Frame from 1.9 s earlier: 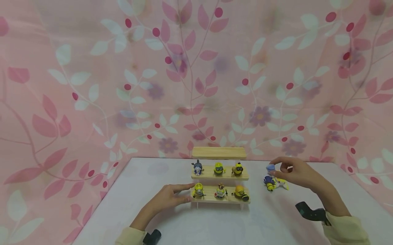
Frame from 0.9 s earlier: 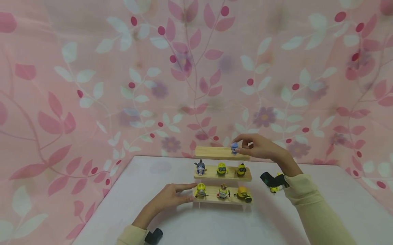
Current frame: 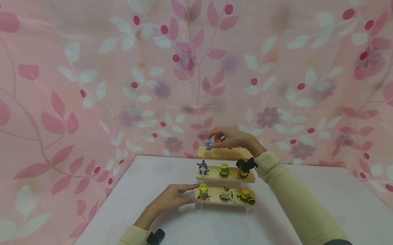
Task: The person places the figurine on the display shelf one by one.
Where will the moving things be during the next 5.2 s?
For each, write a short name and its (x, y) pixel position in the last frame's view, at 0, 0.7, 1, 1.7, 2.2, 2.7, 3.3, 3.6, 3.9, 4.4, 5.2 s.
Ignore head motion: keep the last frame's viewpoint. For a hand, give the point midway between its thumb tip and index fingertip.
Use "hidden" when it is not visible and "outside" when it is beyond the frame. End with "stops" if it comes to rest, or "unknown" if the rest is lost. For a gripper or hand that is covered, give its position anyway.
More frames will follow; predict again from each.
right hand: (207, 144) (204, 149) (204, 149) (214, 145) (221, 143) (229, 146) (239, 153) (243, 154) (246, 158) (255, 165) (269, 179)

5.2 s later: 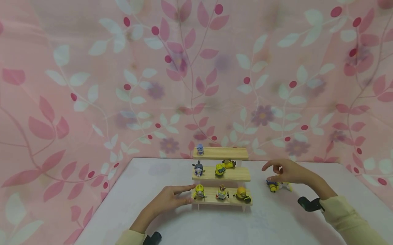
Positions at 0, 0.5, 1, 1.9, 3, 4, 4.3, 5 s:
minion figurine with purple cape: (271, 185) (271, 185) (272, 184) (272, 182) (265, 165) (237, 146) (231, 145) (218, 146)
right hand: (264, 177) (270, 186) (272, 190) (272, 187) (269, 167) (242, 145) (234, 142) (220, 142)

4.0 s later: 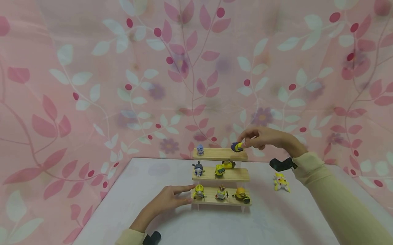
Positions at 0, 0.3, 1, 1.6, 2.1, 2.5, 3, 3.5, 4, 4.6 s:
minion figurine with purple cape: (237, 147) (231, 146) (219, 146) stops
right hand: (241, 145) (234, 143) (220, 143) (219, 145) (219, 144) (227, 144) (228, 155) (228, 164) (232, 167) (235, 168)

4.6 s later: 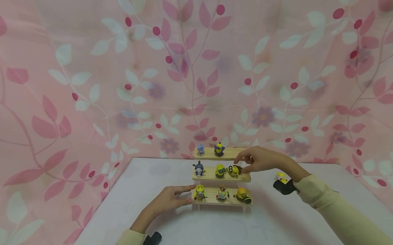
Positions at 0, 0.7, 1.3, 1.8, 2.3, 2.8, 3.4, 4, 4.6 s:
right hand: (237, 169) (229, 171) (231, 172) (234, 167) (236, 167) (238, 167) (239, 170) (239, 173) (249, 169)

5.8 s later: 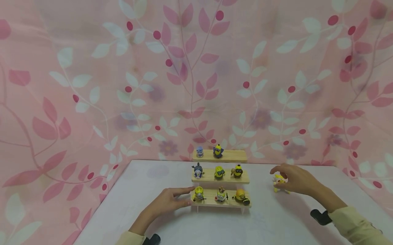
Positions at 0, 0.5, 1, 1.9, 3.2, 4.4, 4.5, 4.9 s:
yellow and white long-eared figurine: (280, 182) (280, 183) (278, 184) (276, 183) (265, 152) (244, 145) (241, 145) (238, 147)
right hand: (272, 183) (277, 188) (278, 188) (277, 185) (264, 153) (246, 142) (244, 142) (242, 144)

